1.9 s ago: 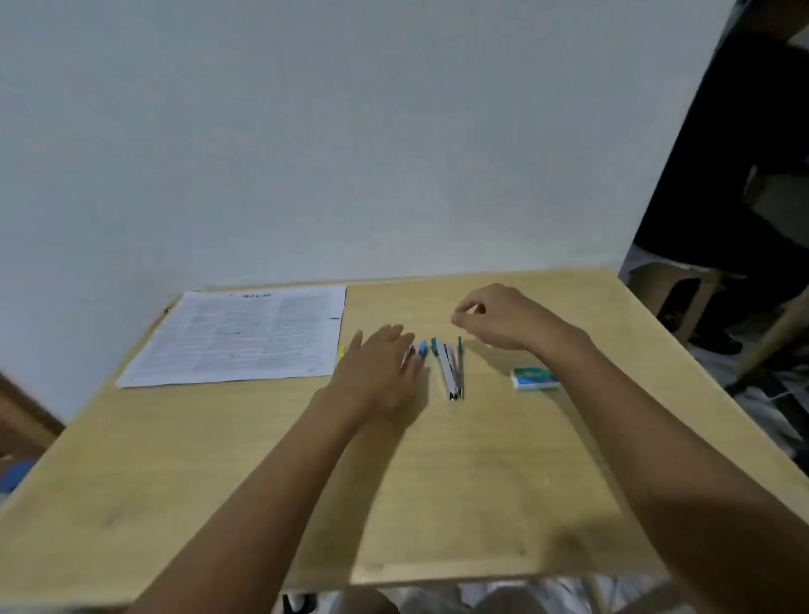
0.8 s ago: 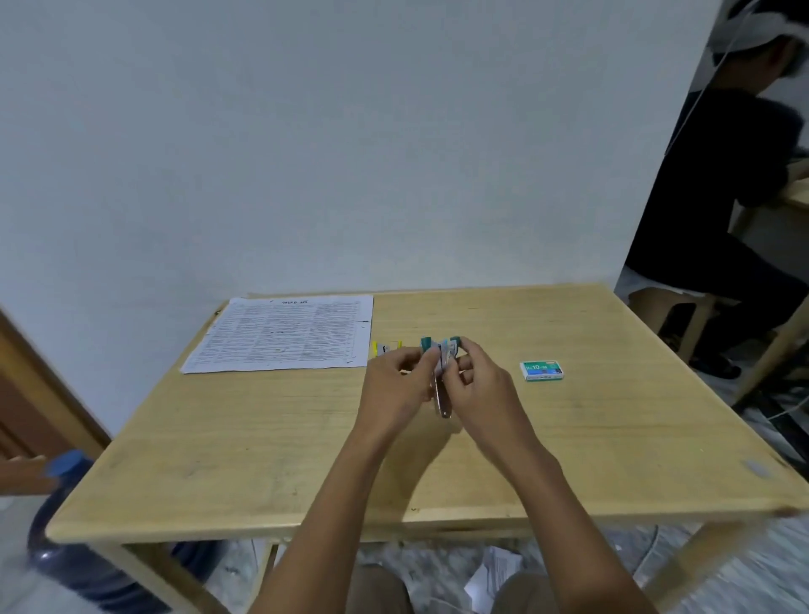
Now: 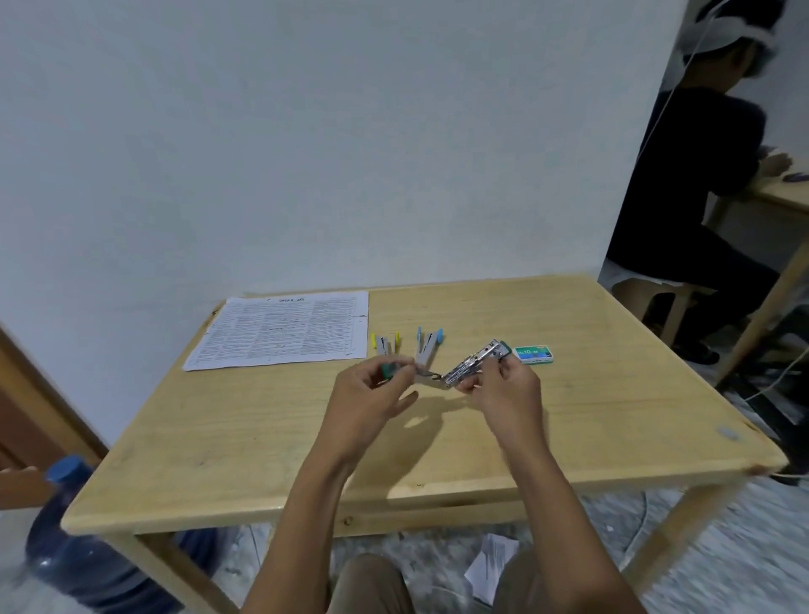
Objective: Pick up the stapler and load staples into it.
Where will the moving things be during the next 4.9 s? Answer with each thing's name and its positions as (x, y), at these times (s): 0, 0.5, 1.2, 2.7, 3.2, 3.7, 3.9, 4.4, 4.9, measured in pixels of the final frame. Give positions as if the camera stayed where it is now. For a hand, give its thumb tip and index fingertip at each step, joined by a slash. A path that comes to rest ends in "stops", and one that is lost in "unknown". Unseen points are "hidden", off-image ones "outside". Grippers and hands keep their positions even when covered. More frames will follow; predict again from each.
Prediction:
green-tipped metal stapler: (447, 377) (424, 416) (414, 413) (412, 417) (414, 419) (413, 419) (411, 414) (412, 378) (397, 400)
left hand: (412, 371)/(421, 369) (425, 374)/(443, 403) (418, 362)/(435, 390) (408, 367)/(434, 385) (420, 370)/(447, 380) (413, 369)/(439, 386) (417, 369)/(435, 388) (414, 365)/(413, 390) (399, 389)/(395, 403)
right hand: (490, 359)/(474, 369) (439, 356)/(443, 339) (427, 357)/(424, 351) (424, 401)/(422, 390) (412, 371)/(419, 334) (423, 383)/(410, 359) (465, 368)/(438, 360) (448, 383)/(436, 366) (472, 369)/(458, 358)

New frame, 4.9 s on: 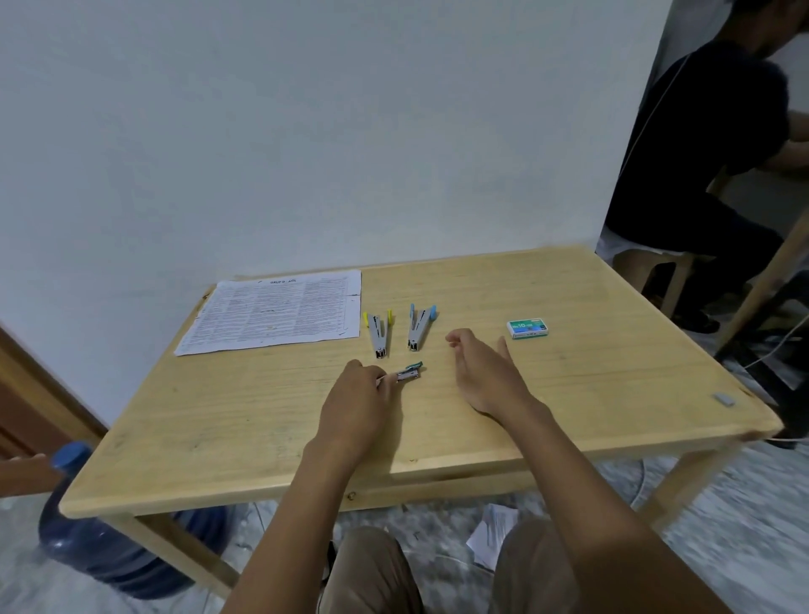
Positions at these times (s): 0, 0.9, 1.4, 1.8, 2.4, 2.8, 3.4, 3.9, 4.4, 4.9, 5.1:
green-tipped metal stapler: (389, 379) (384, 378) (362, 395) stops
green and blue staple box: (527, 328) (526, 328) (511, 385) (500, 390) (499, 396) (507, 397) (497, 393) (488, 401) (490, 401) (499, 403) (486, 399)
strip of staples: hidden hidden hidden hidden hidden hidden hidden hidden (484, 393) (505, 371) (506, 365)
left hand: (391, 367)/(388, 382) (395, 358)/(387, 354) (499, 399)/(482, 360) (499, 396)/(487, 373) (500, 399)/(488, 374) (487, 402)/(479, 381) (490, 405)/(481, 389) (489, 403)/(478, 381) (490, 404)/(483, 382) (491, 406)/(480, 383) (485, 395)/(474, 371)
right hand: (464, 345)/(451, 334) (512, 323)/(524, 317) (494, 380)/(506, 365) (519, 380)/(520, 383) (514, 385)/(513, 361) (523, 394)/(512, 374) (475, 392)/(475, 389) (482, 370)/(483, 376) (481, 382)/(481, 385) (508, 359)/(503, 363) (506, 360)/(503, 359)

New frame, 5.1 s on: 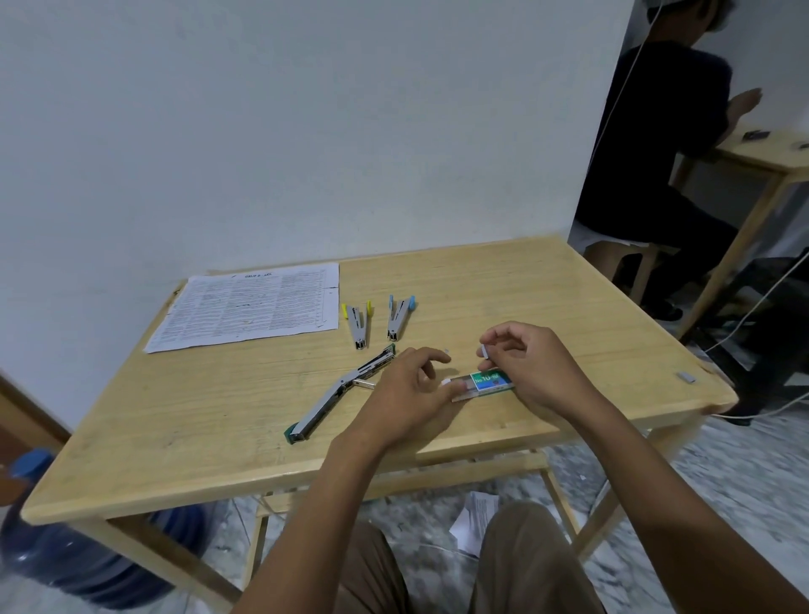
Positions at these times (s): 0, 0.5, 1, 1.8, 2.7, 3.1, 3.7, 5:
green-tipped metal stapler: (341, 385) (366, 365) (364, 347) (367, 387) (362, 391) stops
strip of staples: (484, 351) (462, 348) (445, 339) (383, 346) (378, 349) (377, 349) (379, 353) hidden
left hand: (464, 380)/(454, 357) (374, 365)/(361, 372) (374, 340)/(377, 347) (378, 361)/(399, 351) stops
right hand: (484, 346)/(481, 345) (467, 346)/(457, 343) (447, 344)/(443, 336) (385, 347)/(377, 339) (380, 343)/(377, 336) (378, 347)/(376, 343) (379, 351)/(378, 348) (393, 342)/(386, 328)

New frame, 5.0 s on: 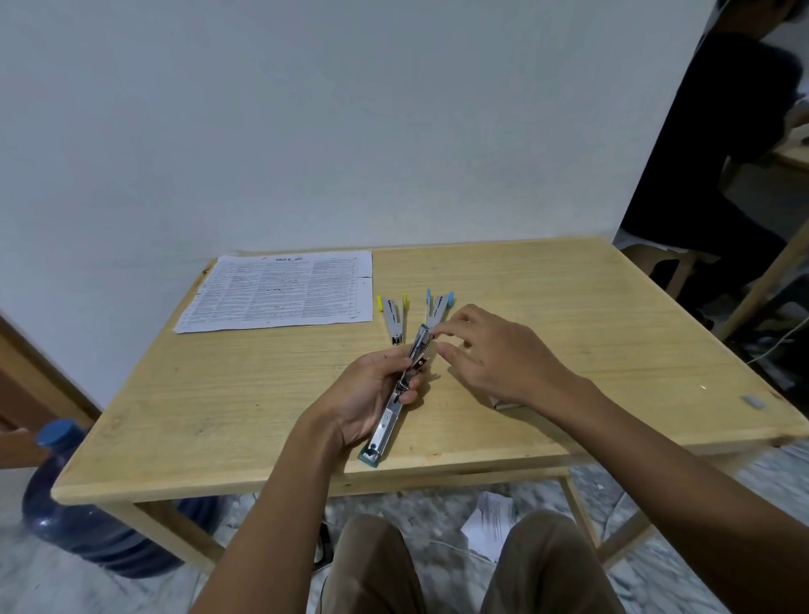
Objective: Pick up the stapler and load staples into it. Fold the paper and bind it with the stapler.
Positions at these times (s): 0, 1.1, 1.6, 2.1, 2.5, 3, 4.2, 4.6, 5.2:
green-tipped metal stapler: (399, 391) (399, 387) (404, 348) (444, 353) (437, 355) (429, 310) (405, 305) (408, 327) (323, 350)
printed paper sheet: (284, 290) (284, 290) (284, 290) (284, 290) (284, 290) (284, 290) (255, 297) (264, 323) (259, 337)
left hand: (414, 363)/(440, 355) (407, 353)/(427, 345) (402, 327)/(417, 321) (459, 368)/(460, 339) (449, 371)/(451, 346) (280, 301)/(243, 309) (202, 301)/(178, 301) (213, 326)/(144, 349) (214, 326)/(210, 341)
right hand: (438, 342)/(428, 326) (416, 357)/(412, 345) (437, 380)/(429, 340) (456, 312)/(429, 323) (447, 316)/(421, 332) (397, 257)/(420, 293) (383, 266)/(386, 288) (375, 290)/(389, 318) (292, 355)/(337, 366)

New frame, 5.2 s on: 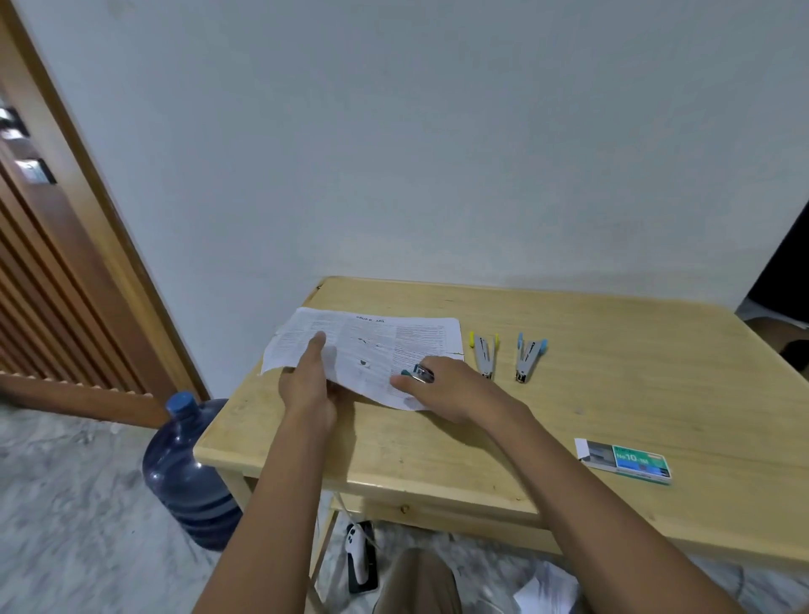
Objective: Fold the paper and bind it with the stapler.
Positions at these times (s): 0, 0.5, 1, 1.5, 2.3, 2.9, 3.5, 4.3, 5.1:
green-tipped metal stapler: (420, 375) (409, 365) (507, 359) (514, 369) (526, 385) (542, 380) (507, 447) (494, 432) (496, 436)
printed paper sheet: (370, 353) (375, 354) (421, 369) (426, 369) (423, 359) (458, 365) (437, 371) stops
left hand: (330, 337)/(322, 349) (331, 337)/(335, 352) (444, 419)/(415, 377) (419, 376)/(395, 361) (395, 337)/(398, 337) (420, 349)/(455, 366) (452, 382)/(455, 372) (456, 386)/(468, 387) (448, 382)/(465, 384)
right hand: (393, 374)/(430, 392) (382, 359)/(413, 381) (502, 324)/(489, 350) (502, 352)/(493, 380) (497, 357)/(490, 386) (504, 368)/(507, 370) (491, 391)/(477, 433) (471, 375)/(456, 403) (472, 379)/(459, 413)

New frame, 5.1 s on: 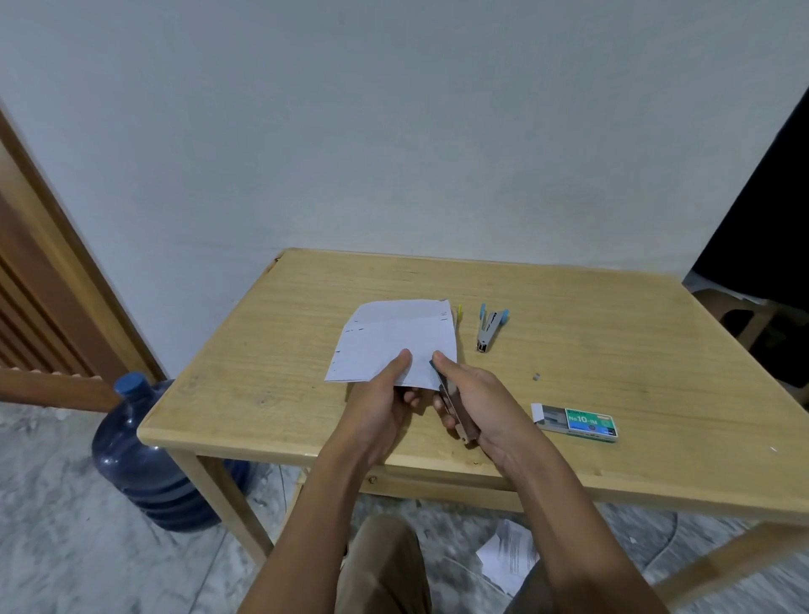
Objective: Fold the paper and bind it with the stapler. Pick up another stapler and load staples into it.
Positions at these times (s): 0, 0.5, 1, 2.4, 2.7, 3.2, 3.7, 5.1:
green-tipped metal stapler: (455, 404) (471, 344) (461, 339) (450, 267) (472, 276) (488, 274) (494, 272) (511, 270)
blue-tipped metal stapler: (489, 328) (489, 328) (489, 328) (489, 328) (489, 328) (489, 328) (489, 328) (473, 342)
printed paper sheet: (397, 342) (399, 345) (354, 331) (333, 318) stops
left hand: (409, 353)/(426, 355) (402, 345)/(424, 343) (310, 323)/(312, 321) (350, 330)/(335, 335) (350, 330)/(333, 331) (351, 329)/(334, 328) (351, 327)/(334, 325) (425, 326)/(434, 326)
right hand: (433, 348)/(419, 383) (439, 343)/(436, 347) (432, 334)/(433, 344) (454, 280)/(462, 279) (483, 290)/(488, 290) (496, 290)/(491, 291) (491, 280)/(504, 281) (472, 308)/(479, 288)

